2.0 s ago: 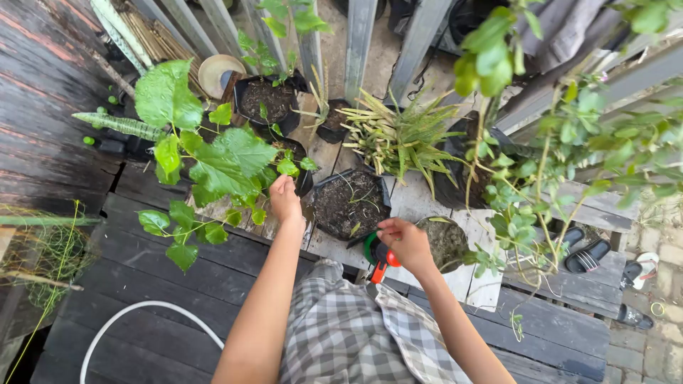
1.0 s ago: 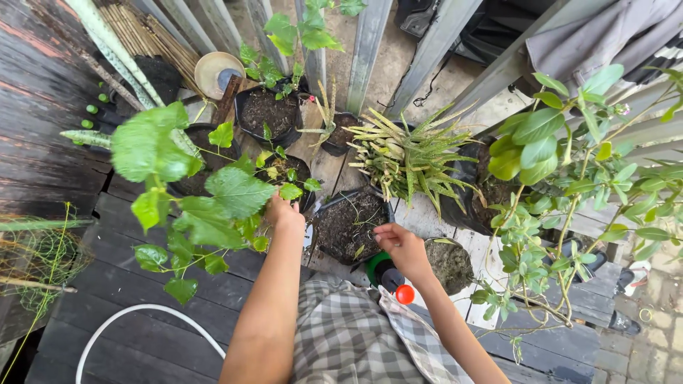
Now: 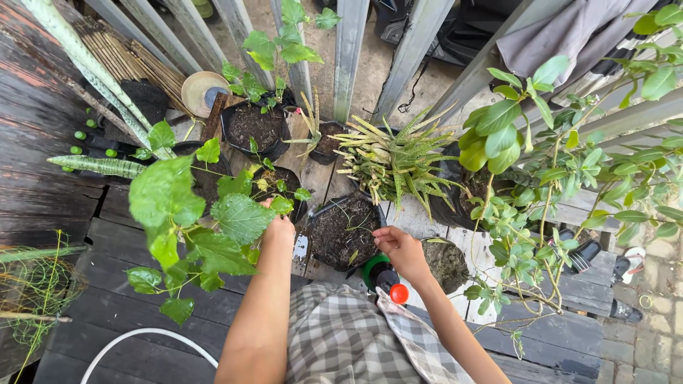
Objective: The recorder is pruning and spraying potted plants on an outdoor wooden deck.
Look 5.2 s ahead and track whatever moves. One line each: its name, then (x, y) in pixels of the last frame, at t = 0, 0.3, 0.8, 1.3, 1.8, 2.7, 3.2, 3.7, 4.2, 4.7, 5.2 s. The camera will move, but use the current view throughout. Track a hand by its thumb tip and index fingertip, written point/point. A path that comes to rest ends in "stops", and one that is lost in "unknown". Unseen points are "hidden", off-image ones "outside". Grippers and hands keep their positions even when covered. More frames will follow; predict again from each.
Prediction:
green pump sprayer with orange knob: (383, 277) (383, 277) (383, 277) (383, 277) (383, 277) (383, 277) (383, 277) (383, 277) (389, 287) (391, 329) (383, 310)
small green leaf: (282, 205) (285, 200) (283, 204) (305, 212) (337, 235) hidden hidden hidden hidden hidden hidden
left hand: (277, 201)/(274, 195) (269, 208)/(274, 198) (269, 205)/(271, 202) (290, 208)/(289, 203) (325, 224)/(324, 220) (265, 219)/(271, 212) (318, 228)/(315, 217) (353, 284)/(358, 273) (335, 337)/(339, 325) (335, 323)/(339, 309) (313, 298)/(317, 284)
right hand: (379, 243)/(376, 235) (380, 242)/(377, 234) (380, 244)/(378, 236) (388, 246)/(385, 237) (407, 259)/(403, 248) (411, 269)/(407, 259) (418, 290)/(411, 284) (380, 319)/(381, 311) (403, 292)/(392, 294) (401, 319)/(398, 330) (393, 299)/(392, 310)

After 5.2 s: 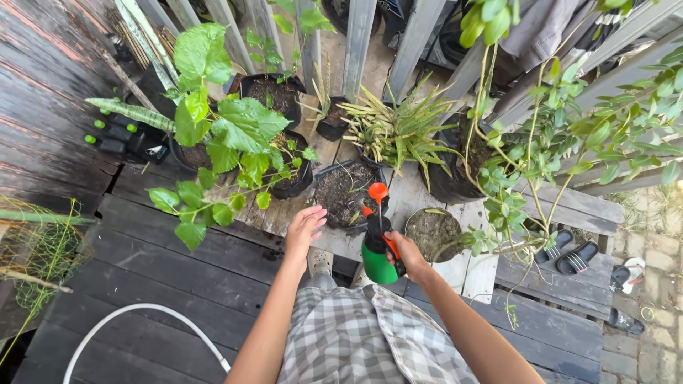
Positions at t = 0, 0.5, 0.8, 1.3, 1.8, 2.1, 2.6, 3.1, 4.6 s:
green pump sprayer with orange knob: (379, 251) (382, 252) (388, 252) (376, 238) (393, 245) (397, 253) stops
left hand: (314, 216)/(319, 208) (306, 202)/(311, 195) (305, 199)/(312, 193) (305, 195)/(310, 189) (305, 193)/(311, 188) (311, 192)/(317, 186) (309, 192)/(314, 187) (306, 192)/(312, 187) (288, 192)/(289, 192)
right hand: (388, 233)/(387, 246) (380, 242)/(387, 250) (387, 233)/(392, 240) (378, 220)/(383, 226) (393, 227)/(399, 234) (397, 236)/(403, 244) (387, 241)/(394, 247) stops

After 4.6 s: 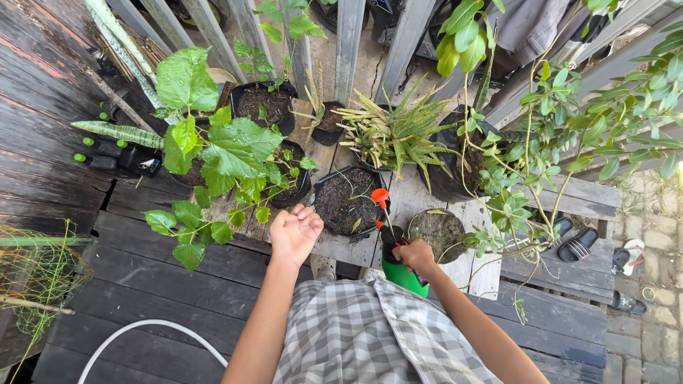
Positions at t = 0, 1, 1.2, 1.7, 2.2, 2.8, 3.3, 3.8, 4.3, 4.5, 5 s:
green pump sprayer with orange knob: (399, 262) (398, 264) (398, 265) (393, 262) (388, 255) (393, 254) (418, 268) (413, 267) (408, 263) (412, 261) (403, 259)
left hand: (293, 216)/(294, 215) (310, 215)/(304, 206) (311, 212)/(304, 204) (312, 213)/(300, 205) (306, 209)/(296, 204) (302, 209)/(293, 203) (303, 209)/(293, 203) (301, 209)/(292, 203) (299, 206)/(289, 201) stops
right hand: (398, 254)/(403, 261) (397, 257)/(403, 265) (396, 256)/(403, 264) (392, 254)/(398, 260) (387, 246)/(392, 250) (391, 240)/(398, 248) (415, 252)/(423, 259) (406, 257)/(412, 259) (407, 248)/(414, 254) (410, 246)/(416, 252) (404, 251)/(409, 252)

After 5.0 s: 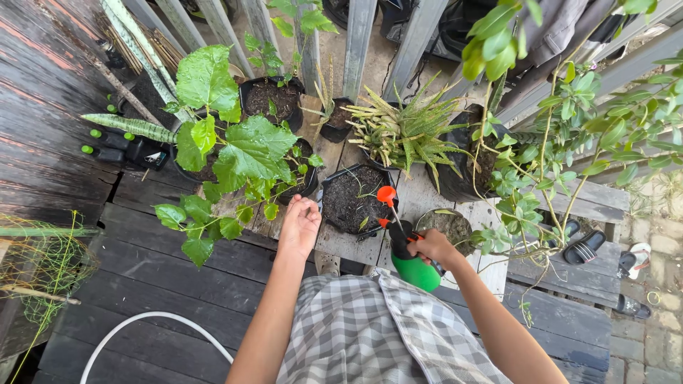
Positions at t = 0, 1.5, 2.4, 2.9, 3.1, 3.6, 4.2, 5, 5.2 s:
green pump sprayer with orange knob: (411, 259) (413, 253) (410, 249) (404, 243) (411, 247) (423, 255) (430, 266) (426, 268) (417, 270)
left hand: (307, 203)/(298, 197) (311, 190)/(302, 185) (307, 184)/(299, 180) (305, 186)/(297, 182) (307, 186)/(299, 181) (325, 182)/(316, 181) (327, 188)/(317, 187) (328, 204)/(317, 199) (326, 210)/(315, 206)
right hand: (412, 251)/(418, 253) (415, 247)/(420, 251) (414, 244)/(418, 245) (407, 233)/(414, 237) (413, 237)/(419, 243) (425, 247)/(431, 254) (431, 256)/(437, 263) (428, 264)/(432, 268) (419, 271)/(424, 272)

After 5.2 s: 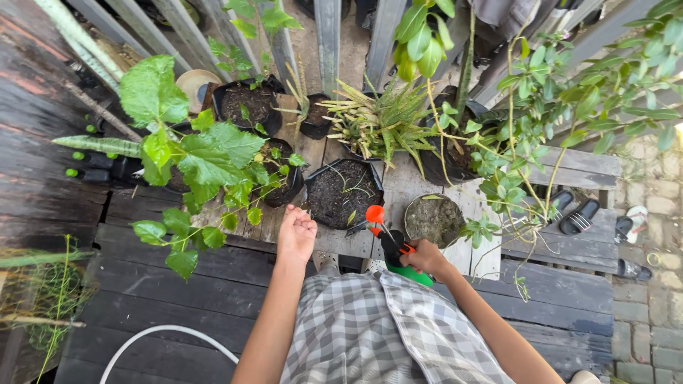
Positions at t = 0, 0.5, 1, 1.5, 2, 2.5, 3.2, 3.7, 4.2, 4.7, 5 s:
green pump sprayer with orange knob: (401, 261) (386, 258) (401, 251) (407, 255) (411, 255) (415, 258) (408, 256) stops
left hand: (302, 211)/(290, 208) (286, 223)/(274, 221) (294, 223)/(283, 221) (336, 248)/(334, 244) (369, 265)/(369, 260) (375, 272)/(375, 268) (381, 240)/(376, 236) (376, 216)/(374, 223) (374, 216)/(372, 221) (383, 225)/(383, 225) (371, 228)/(369, 226)
right hand: (403, 262)/(408, 262) (389, 244)/(394, 259) (405, 250)/(404, 251) (410, 276)/(413, 274) (416, 280)/(414, 270) (418, 280)/(417, 269) (412, 280)/(409, 270) (413, 274)/(416, 270) (413, 272)/(414, 265) stops

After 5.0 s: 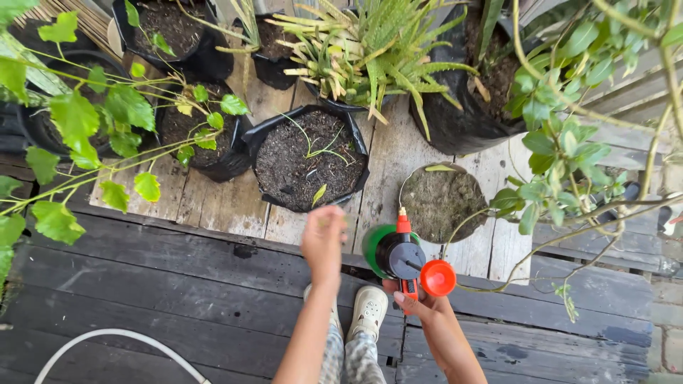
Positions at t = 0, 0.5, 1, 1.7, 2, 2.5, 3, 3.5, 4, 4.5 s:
green pump sprayer with orange knob: (396, 254) (391, 261) (405, 245) (406, 254) (399, 243) (387, 227) (390, 183) (399, 188) (409, 193) (417, 197)
tiny green weed sprig: (347, 200) (291, 176) stops
left hand: (338, 212)/(336, 209) (302, 194)/(279, 177) (457, 274)/(447, 254) (433, 194)/(417, 188) (429, 206)/(419, 180) (423, 225)/(451, 206) (479, 198)/(537, 172) (477, 170)/(466, 128) (451, 178)/(444, 145) (465, 176)/(449, 136)
right hand: (398, 296)/(397, 277) (391, 299)/(393, 282) (380, 276)/(388, 259) (350, 282)/(361, 257) (346, 289)/(354, 259) (365, 279)/(375, 262) (373, 246)/(372, 222) (349, 246)/(367, 215) (359, 248)/(394, 219) (368, 243)/(413, 202)

